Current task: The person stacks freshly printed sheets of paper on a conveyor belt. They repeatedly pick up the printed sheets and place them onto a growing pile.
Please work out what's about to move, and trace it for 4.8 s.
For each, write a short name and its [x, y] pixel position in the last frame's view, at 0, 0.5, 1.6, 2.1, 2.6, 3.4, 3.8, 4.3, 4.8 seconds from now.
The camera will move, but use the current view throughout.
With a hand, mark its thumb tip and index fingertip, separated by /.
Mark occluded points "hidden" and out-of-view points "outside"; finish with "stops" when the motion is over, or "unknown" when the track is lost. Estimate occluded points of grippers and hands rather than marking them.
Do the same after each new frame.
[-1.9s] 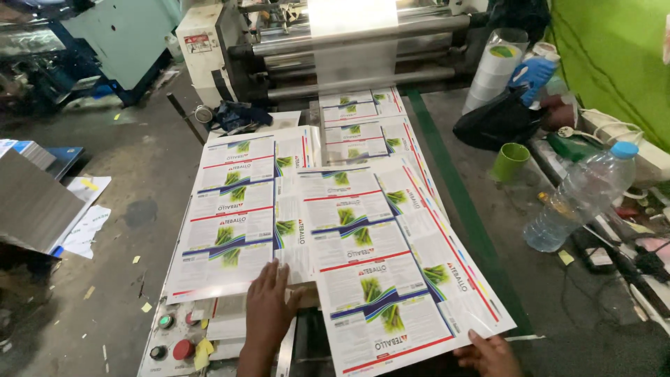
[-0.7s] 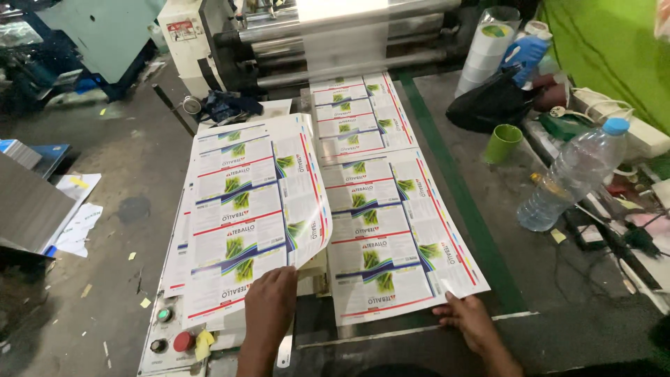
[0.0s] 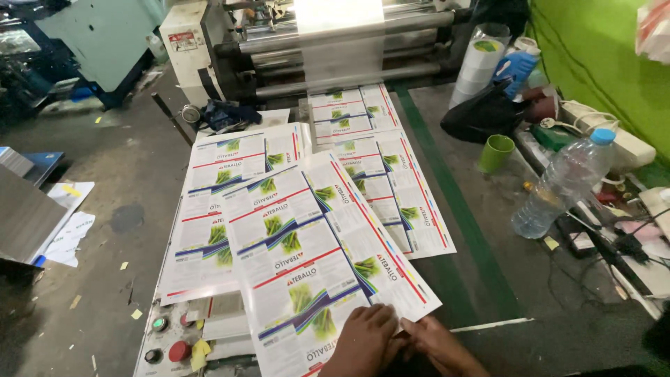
printed label sheet: [319, 262] [370, 253] [390, 246] [391, 132] stops
printed label sheet: [225, 188] [225, 188] [256, 224] [261, 232] [331, 263] [406, 265] [408, 269] [395, 235] [349, 106]
printed label sheet: hidden hidden hidden [243, 207] [243, 207] [243, 207] [243, 207] [252, 212] [293, 249]
left hand: [393, 335]/[386, 324] [295, 286]/[289, 273] [284, 286]/[282, 281] [301, 302]/[300, 294] [399, 351]/[391, 338] [290, 298]/[273, 268] [284, 289]/[272, 271] [268, 282]/[270, 277] [357, 318]/[354, 311]
right hand: [405, 323]/[396, 316] [457, 321]/[452, 318] [452, 329]/[447, 329] [446, 311]/[442, 304] [408, 332]/[402, 320] [471, 331]/[474, 321] [468, 340]/[474, 330] [437, 299]/[433, 297] [407, 324]/[399, 310]

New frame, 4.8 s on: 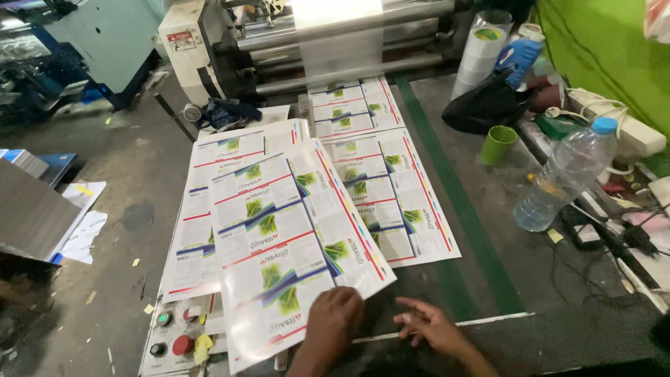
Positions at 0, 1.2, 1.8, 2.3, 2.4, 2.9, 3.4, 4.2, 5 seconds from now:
printed label sheet: [288, 241] [410, 260] [387, 240] [340, 107] stops
printed label sheet: [207, 183] [207, 183] [250, 215] [265, 232] [279, 239] [338, 255] [397, 251] [396, 245] [337, 95]
printed label sheet: hidden hidden hidden [184, 194] [184, 194] [184, 194] [184, 194] [245, 199] [271, 248]
left hand: [358, 308]/[356, 302] [282, 277]/[274, 263] [285, 275]/[283, 274] [322, 297]/[319, 290] [349, 303]/[346, 296] [359, 309]/[353, 287] [295, 288]/[274, 257] [268, 266]/[268, 262] [369, 314]/[365, 308]
right hand: [410, 314]/[403, 301] [487, 326]/[486, 324] [453, 308]/[448, 305] [440, 300]/[437, 292] [427, 305]/[421, 295] [432, 308]/[425, 310] [476, 316]/[472, 316] [457, 318]/[454, 316] [412, 318]/[405, 302]

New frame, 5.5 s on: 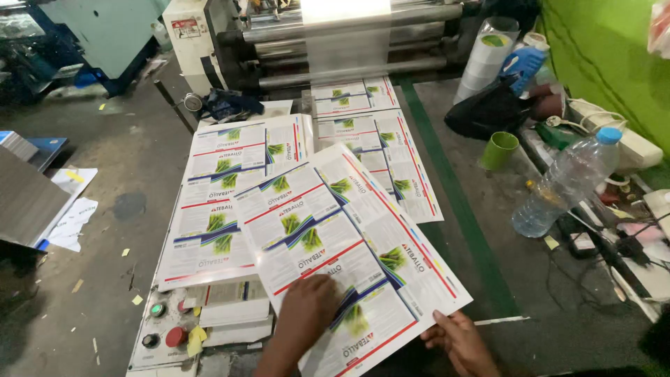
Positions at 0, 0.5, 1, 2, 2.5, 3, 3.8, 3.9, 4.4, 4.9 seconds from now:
printed label sheet: [340, 253] [402, 257] [406, 259] [369, 137] stops
printed label sheet: [228, 188] [228, 188] [259, 197] [294, 243] [336, 255] [393, 253] [393, 235] [391, 228] [389, 176] [389, 176]
printed label sheet: hidden hidden hidden [223, 192] [223, 192] [223, 192] [253, 202] [255, 208] [284, 243] [328, 255]
left hand: [341, 304]/[336, 288] [292, 281]/[273, 253] [276, 268]/[275, 267] [357, 313]/[351, 308] [347, 305]/[338, 286] [300, 283]/[275, 255] [280, 274]/[282, 269] [282, 276]/[283, 272] [351, 310]/[349, 303] [358, 308]/[352, 291]
right hand: [436, 313]/[428, 314] [476, 323]/[471, 321] [474, 334]/[470, 331] [408, 315]/[401, 303] [433, 311]/[424, 313] [473, 320]/[469, 320] [448, 300]/[442, 300] [445, 288]/[438, 287] [413, 310]/[407, 298] [424, 309]/[415, 306]

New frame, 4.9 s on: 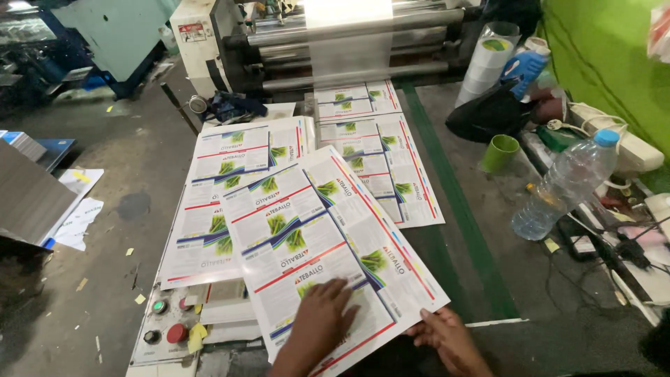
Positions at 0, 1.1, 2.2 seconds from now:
printed label sheet: [327, 257] [397, 261] [381, 176]
printed label sheet: [225, 191] [254, 209] [318, 260]
left hand: [357, 311]/[351, 294] [277, 282]/[278, 273] [390, 337]/[381, 322]
right hand: [423, 313]/[414, 310] [476, 334]/[473, 332] [409, 316]/[398, 316]

